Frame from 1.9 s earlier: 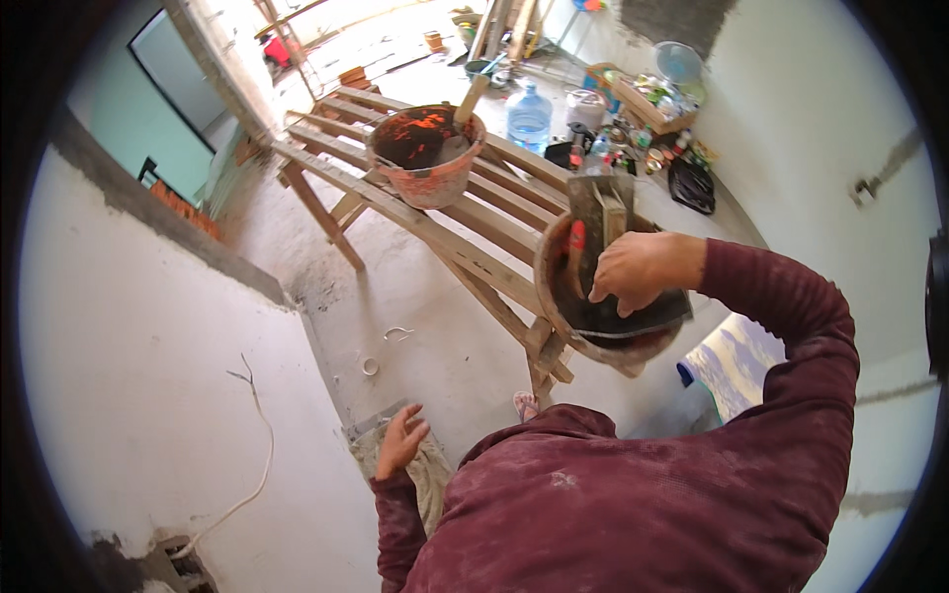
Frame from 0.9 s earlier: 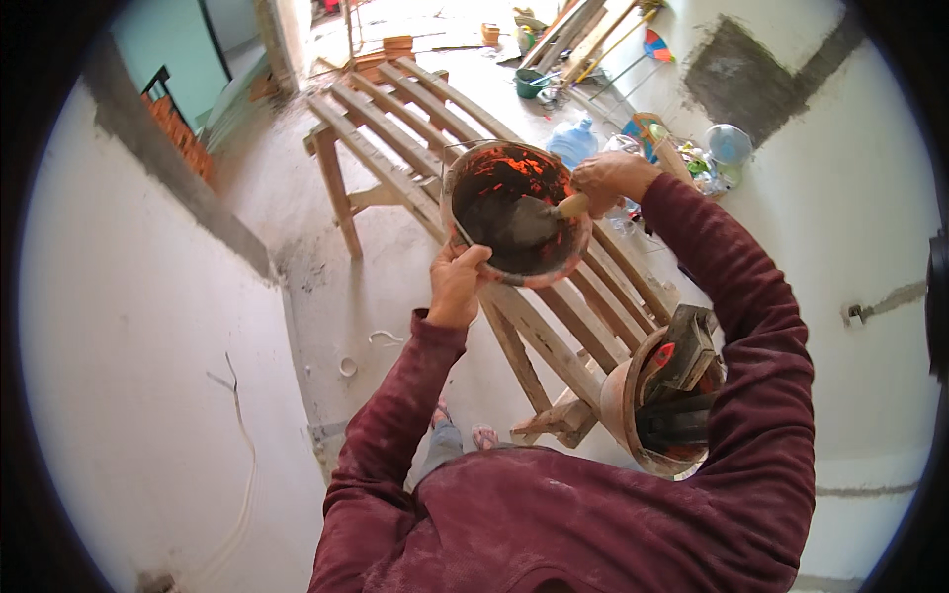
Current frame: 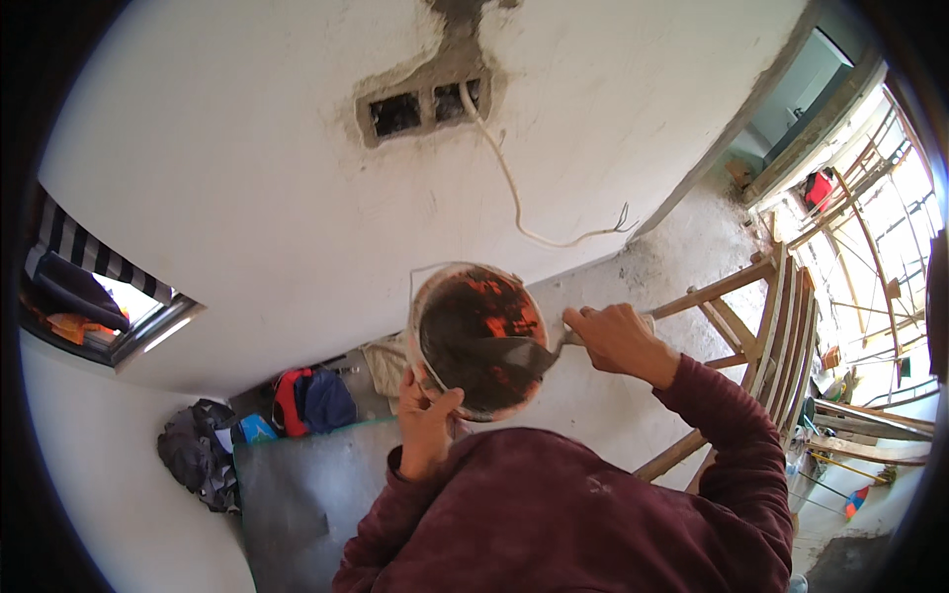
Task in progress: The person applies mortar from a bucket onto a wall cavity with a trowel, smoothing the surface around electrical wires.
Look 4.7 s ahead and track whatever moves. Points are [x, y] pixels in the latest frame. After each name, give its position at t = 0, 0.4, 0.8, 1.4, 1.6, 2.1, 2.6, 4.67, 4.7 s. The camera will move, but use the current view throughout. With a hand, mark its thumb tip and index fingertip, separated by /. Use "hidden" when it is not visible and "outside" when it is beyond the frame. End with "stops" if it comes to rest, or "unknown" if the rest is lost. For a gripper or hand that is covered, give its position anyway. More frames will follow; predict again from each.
orange mortar bucket with wire handle: [477, 341] [440, 327] [451, 308] [445, 309] [440, 308] [421, 295] [419, 285] [428, 302] [429, 306]
pointed trowel with wooden handle: [534, 354] [487, 316] [469, 299] [453, 332] [442, 344] [466, 289] [458, 133] [435, 84] [434, 90]
left hand: [460, 394]/[454, 378] [424, 398]/[407, 367] [442, 383]/[416, 353] [439, 384]/[417, 359] [429, 387]/[410, 360] [403, 361]/[393, 347] [411, 344]/[398, 335] [421, 351]/[409, 340] [421, 352]/[410, 341]
right hand: [581, 345]/[578, 325] [547, 313]/[544, 293] [513, 285]/[487, 261] [499, 332]/[488, 312] [500, 351]/[487, 333] [524, 317]/[517, 293] [515, 172]/[522, 156] [500, 112]/[499, 118] [497, 115]/[496, 121]

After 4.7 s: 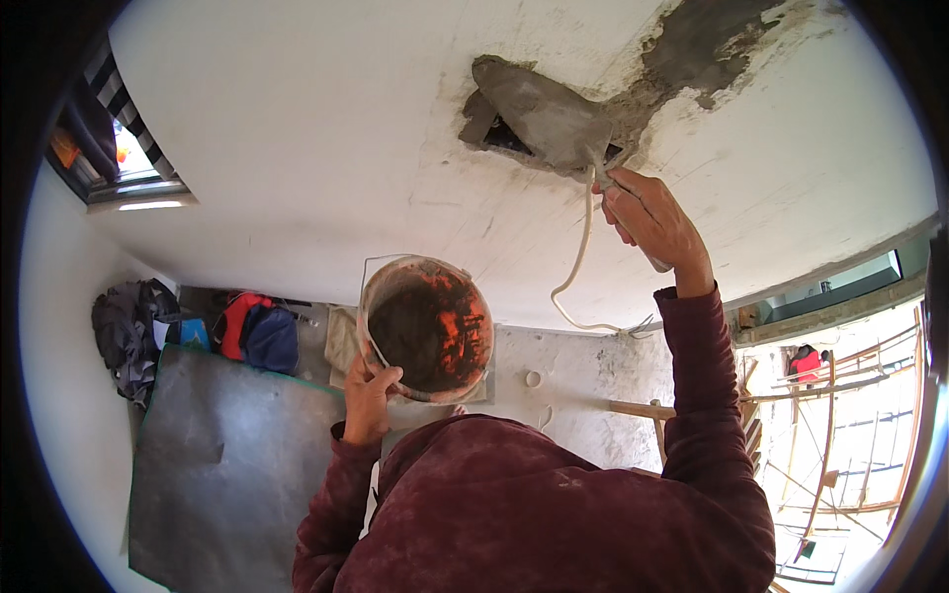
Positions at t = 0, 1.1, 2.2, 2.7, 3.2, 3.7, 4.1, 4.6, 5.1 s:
orange mortar bucket with wire handle: [426, 329] [345, 360] [307, 359] [301, 359] [300, 358] [306, 358] [308, 359] [321, 361] [362, 344]
pointed trowel with wooden handle: [560, 125] [494, 200] [436, 216] [470, 225] [436, 202] [466, 192] [439, 180] [515, 209] [530, 298]
left hand: [396, 369]/[389, 351] [305, 396]/[300, 395] [264, 395]/[259, 387] [258, 395]/[251, 391] [257, 396]/[249, 394] [261, 393]/[255, 390] [262, 391]/[254, 389] [272, 396]/[264, 392] [314, 383]/[309, 354]
right hand: [611, 198]/[603, 198] [489, 257]/[503, 255] [444, 256]/[430, 267] [455, 273]/[444, 284] [436, 252]/[430, 260] [455, 245]/[447, 251] [441, 234]/[445, 242] [506, 251]/[499, 257] [531, 380]/[540, 358]

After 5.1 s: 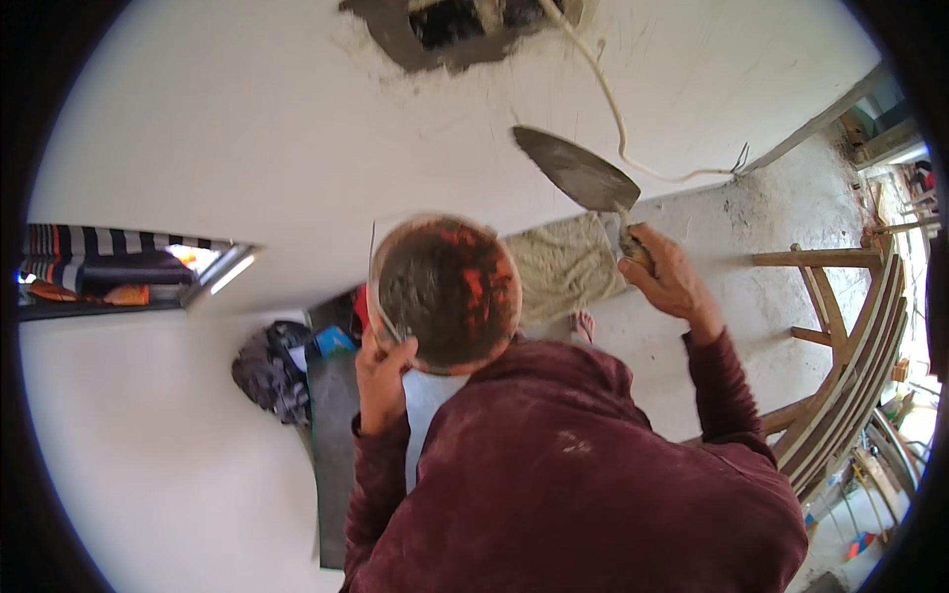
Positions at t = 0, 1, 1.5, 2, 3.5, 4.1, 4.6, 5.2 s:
orange mortar bucket with wire handle: [445, 294] [496, 282] [500, 279] [492, 250] [541, 251] [541, 253] [526, 261] [496, 292]
pointed trowel with wooden handle: [590, 178] [516, 293] [503, 309] [559, 240] outside outside [589, 217] [514, 279]
left hand: [411, 347]/[400, 323] [465, 347]/[457, 310] [459, 348]/[449, 303] [454, 317]/[446, 303] [512, 315]/[497, 309] [515, 318]/[502, 296] [498, 329]/[492, 320] [454, 350]/[453, 323]
right hand: [626, 266]/[630, 239] [564, 293]/[568, 280] [569, 298]/[548, 285] [631, 262]/[616, 232] [672, 7]/outside outside [672, 234]/[659, 209] [563, 286]/[562, 262]

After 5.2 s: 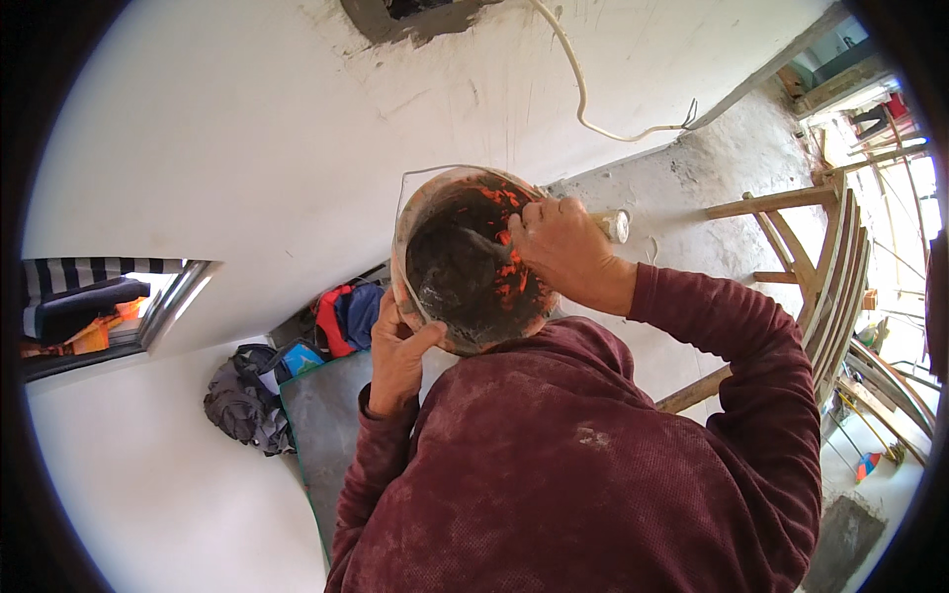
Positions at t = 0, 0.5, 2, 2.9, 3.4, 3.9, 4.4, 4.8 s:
orange mortar bucket with wire handle: [474, 261] [469, 259] [524, 208] [530, 216] [530, 223] [535, 220] [495, 253] [411, 300]
pointed trowel with wooden handle: [489, 248] [467, 294] outside outside outside outside [493, 39] [431, 27]
left hand: [441, 328]/[435, 299] [436, 330]/[427, 301] [517, 278]/[493, 254] [520, 282]/[498, 262] [526, 289]/[505, 271] [527, 287]/[506, 268] [478, 321]/[470, 310] [387, 361]/[383, 364]
right hand: [539, 247]/[534, 223] [528, 292]/[512, 271] outside outside outside outside [561, 95]/[557, 95] [443, 92]/[417, 111]

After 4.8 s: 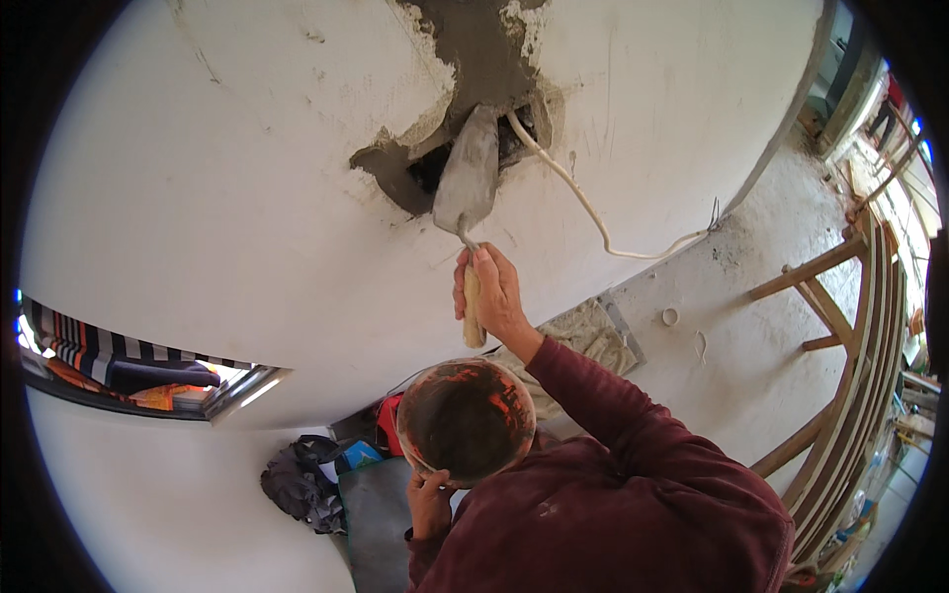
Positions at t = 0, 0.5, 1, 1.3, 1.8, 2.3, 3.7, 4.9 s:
orange mortar bucket with wire handle: [466, 421] [431, 435] [418, 449] [419, 442] [417, 442] [417, 442] [427, 426] [453, 422]
pointed trowel with wooden handle: [466, 185] [438, 206] [369, 274] [431, 190] [412, 198] [416, 200] [392, 243] [495, 209]
left hand: [442, 472]/[438, 474] [405, 483]/[399, 480] [396, 485]/[393, 478] [394, 491]/[390, 479] [392, 490]/[387, 483] [393, 489]/[388, 479] [399, 474]/[395, 464] [422, 472]/[420, 464]
right hand: [482, 251]/[462, 267] [440, 277]/[421, 289] [387, 333]/[376, 350] [445, 247]/[427, 267] [419, 262]/[408, 278] [432, 258]/[420, 277] [459, 273]/[461, 292] [517, 267]/[525, 272]

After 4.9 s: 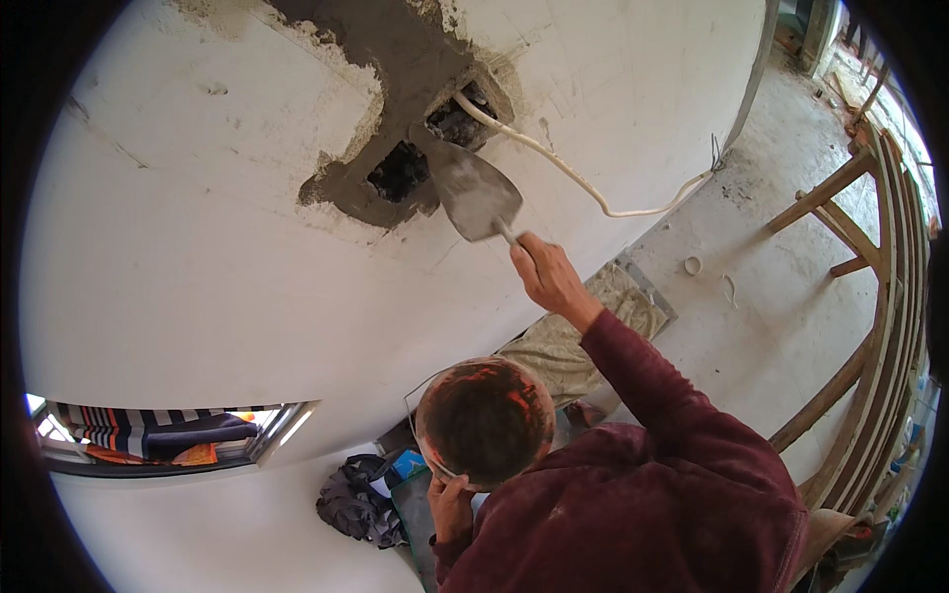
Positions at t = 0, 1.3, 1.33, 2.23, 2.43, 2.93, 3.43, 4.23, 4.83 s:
orange mortar bucket with wire handle: [485, 423] [494, 428] [492, 429] [477, 427] [485, 418] [542, 382] [559, 375] [576, 353] [524, 387]
pointed trowel with wooden handle: [477, 199] [452, 262] [452, 271] [478, 274] [544, 280] [583, 366] [580, 372] [600, 293] [501, 202]
left hand: [462, 479]/[459, 471] [475, 485]/[468, 479] [474, 485]/[467, 479] [459, 481]/[453, 468] [464, 470]/[456, 454] [523, 444]/[514, 424] [549, 437]/[537, 422] [560, 411]/[554, 412] [518, 449]/[505, 435]
right hand: [515, 253]/[524, 256] [489, 286]/[496, 289] [494, 285]/[500, 291] [512, 305]/[522, 304] [581, 341]/[585, 322] [633, 349]/[617, 334] [623, 357]/[617, 343] [668, 313]/[658, 284] [543, 246]/[553, 258]

